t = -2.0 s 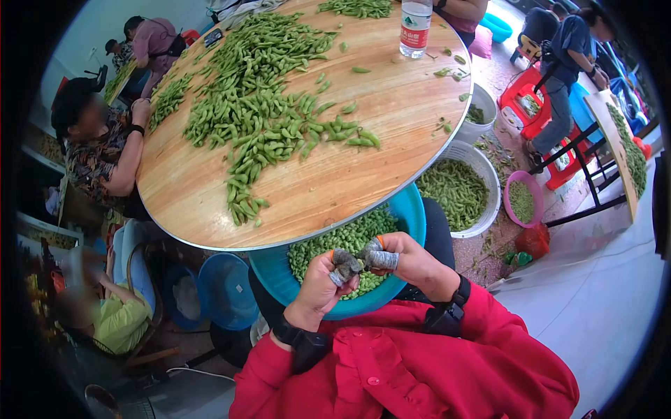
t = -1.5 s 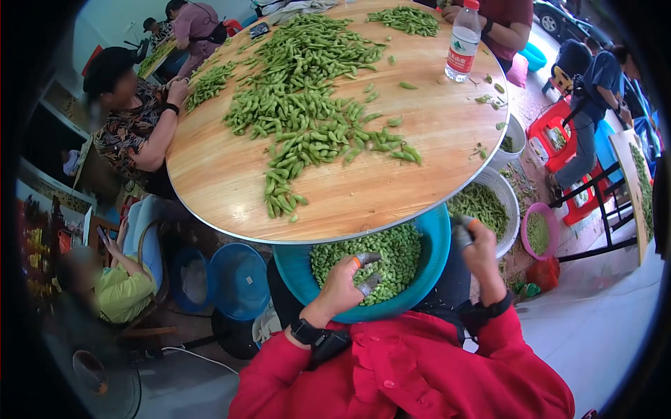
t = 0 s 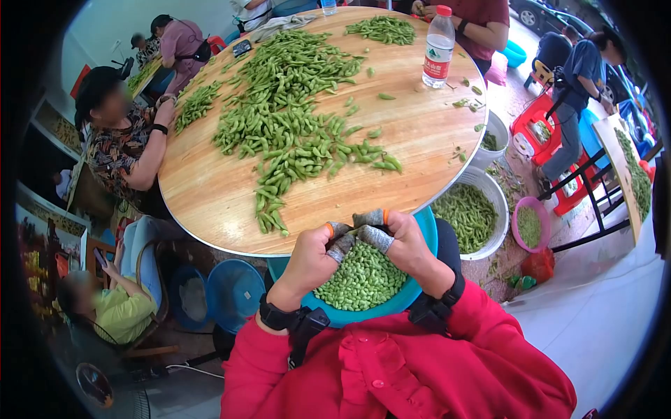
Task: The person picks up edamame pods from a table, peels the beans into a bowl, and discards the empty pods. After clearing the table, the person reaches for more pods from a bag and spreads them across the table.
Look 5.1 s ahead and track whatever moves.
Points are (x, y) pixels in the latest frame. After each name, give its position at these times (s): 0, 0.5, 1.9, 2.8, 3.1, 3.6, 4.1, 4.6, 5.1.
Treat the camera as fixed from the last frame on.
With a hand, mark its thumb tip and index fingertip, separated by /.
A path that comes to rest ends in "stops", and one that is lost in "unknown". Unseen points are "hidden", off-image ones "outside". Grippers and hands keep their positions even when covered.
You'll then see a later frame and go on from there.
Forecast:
green edamame pod: (354, 230) (359, 242) (360, 254) (405, 236) (482, 223) hidden hidden hidden hidden
left hand: (352, 244)/(350, 233) (346, 268)/(344, 260) (358, 268)/(352, 259) (351, 269)/(350, 267) (360, 252)/(355, 246) (351, 259)/(353, 255) (355, 276)/(349, 266) stops
right hand: (364, 230)/(357, 224) (367, 242)/(366, 251) (366, 255)/(363, 258) (408, 242)/(405, 239) (481, 227)/(481, 221) (408, 252)/(404, 244) (368, 268)/(368, 275) stops

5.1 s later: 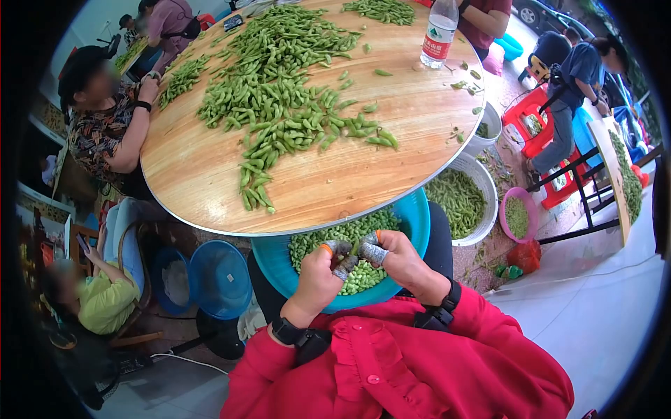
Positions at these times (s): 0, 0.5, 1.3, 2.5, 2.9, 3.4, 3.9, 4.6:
green edamame pod: (355, 249) (356, 244) (373, 244) (465, 193) hidden hidden hidden hidden
bunch of edamame pods: (281, 138) (281, 138) (281, 138) (281, 138) (281, 138) (281, 138) (281, 138) (306, 129)
right hand: (360, 248)/(362, 253) (362, 245)/(363, 248) (383, 243)/(383, 238) (455, 207)/(450, 186) outside (487, 404)/(438, 161) (350, 81)/(362, 60) (323, 128)/(330, 119)

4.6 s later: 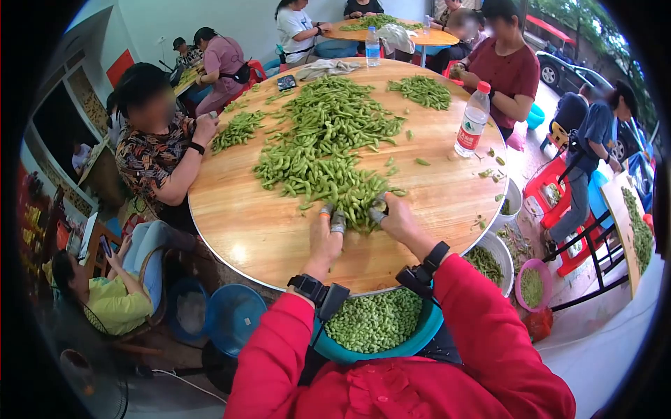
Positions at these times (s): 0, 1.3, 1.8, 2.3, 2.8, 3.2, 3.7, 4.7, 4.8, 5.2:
bunch of edamame pods: (356, 209) (354, 231) (354, 231) (360, 231) stops
green edamame pod: hidden hidden hidden hidden (377, 285) (381, 297) (385, 299) (379, 306) (382, 309) (385, 302)
left hand: (335, 216)/(328, 206) (307, 200)/(310, 190) (303, 203)/(300, 199) (327, 231)/(325, 227) (366, 294)/(362, 272) (377, 307)/(381, 299) (377, 312)/(374, 308) (365, 305)/(379, 311) (369, 307)/(380, 314) (385, 318)/(375, 311)
right hand: (372, 212)/(378, 204) (402, 264)/(404, 249) (412, 289)/(408, 282) (399, 238)/(401, 227) (384, 289)/(375, 288) (391, 301)/(383, 304) (392, 304)/(383, 305) (390, 310)/(379, 309) (391, 309)/(380, 307) (396, 309)/(387, 310)

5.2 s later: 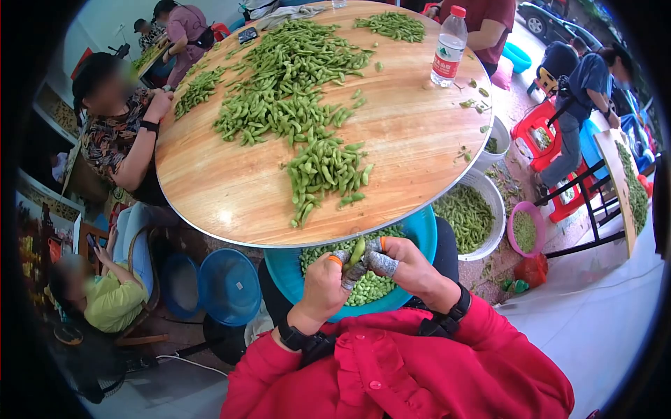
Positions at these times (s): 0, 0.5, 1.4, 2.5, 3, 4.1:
green edamame pod: (358, 249) (355, 253) (356, 256) (476, 219) hidden hidden
green edamame pod: (352, 198) (352, 198) (352, 198) hidden (355, 232) (367, 254)
left hand: (360, 268)/(348, 260) (346, 261)/(351, 266) (353, 252)/(358, 254) (368, 204)/(359, 192) (342, 227)/(342, 221) (361, 264)/(363, 262)
right hand: (368, 257)/(359, 259) (362, 260)/(354, 258) (363, 259)/(362, 252) (472, 224)/(474, 215) (363, 239)/(353, 225) (377, 252)/(377, 260)

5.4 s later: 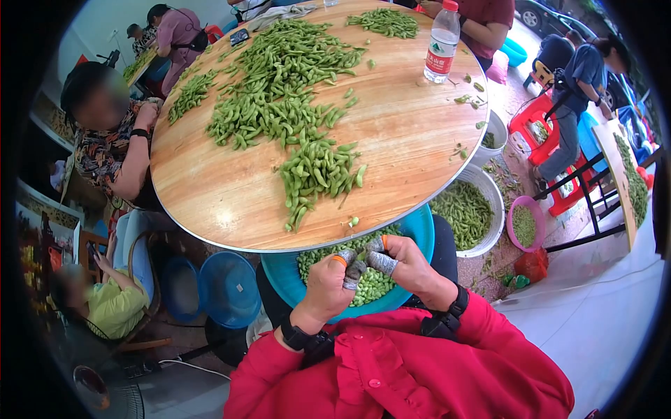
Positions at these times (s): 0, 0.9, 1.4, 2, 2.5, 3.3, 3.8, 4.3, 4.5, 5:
green edamame pod: (362, 257) (357, 254) (351, 256) (352, 253) (358, 252) (349, 259) (349, 264) (348, 266) (409, 231) (478, 214)
left hand: (357, 267)/(353, 259) (359, 269)/(355, 265) (351, 269)/(347, 260) (342, 263)/(344, 251) (352, 270)/(346, 261) (341, 261)/(347, 269) (345, 270)/(348, 274) (346, 274)/(355, 273) (346, 249)/(349, 240) (374, 216)/(359, 212)
right hand: (368, 256)/(363, 255) (363, 261)/(362, 261) (370, 267)/(371, 262) (366, 258)/(371, 255) (364, 258)/(359, 258) (359, 267)/(361, 263) (357, 268)/(359, 267) (363, 269)/(361, 265) (417, 234)/(417, 231) (475, 221)/(478, 212)

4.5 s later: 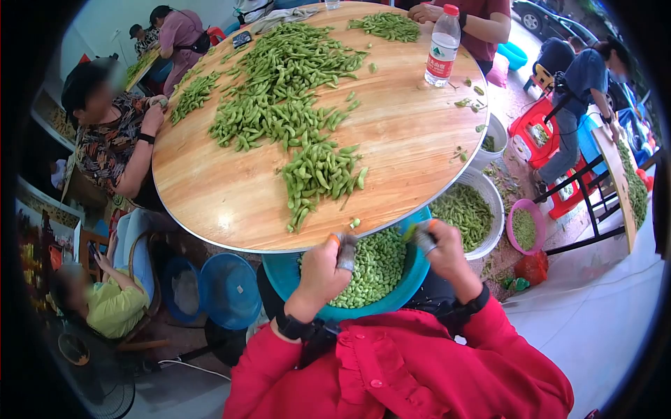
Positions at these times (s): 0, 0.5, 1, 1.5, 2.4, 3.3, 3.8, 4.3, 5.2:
green edamame pod: (410, 233) (477, 217) hidden hidden hidden hidden hidden hidden hidden
green edamame pod: hidden hidden hidden hidden (307, 208) (361, 248) (363, 250) (360, 250) (355, 259)
left hand: (348, 250)/(350, 241) (375, 218)/(361, 213) (367, 206)/(366, 203) (323, 233)/(318, 226) (314, 215)/(305, 213) (351, 261)/(346, 247) (356, 263)/(348, 252) (355, 266)/(347, 257) (360, 270)/(357, 267)
right hand: (417, 235)/(417, 232) (475, 223)/(478, 214) (421, 224)/(417, 210) (474, 210)/(473, 203) (403, 262)/(402, 259) (382, 255)/(369, 250) (371, 258)/(365, 259) (364, 257)/(358, 259) (370, 261)/(364, 262)

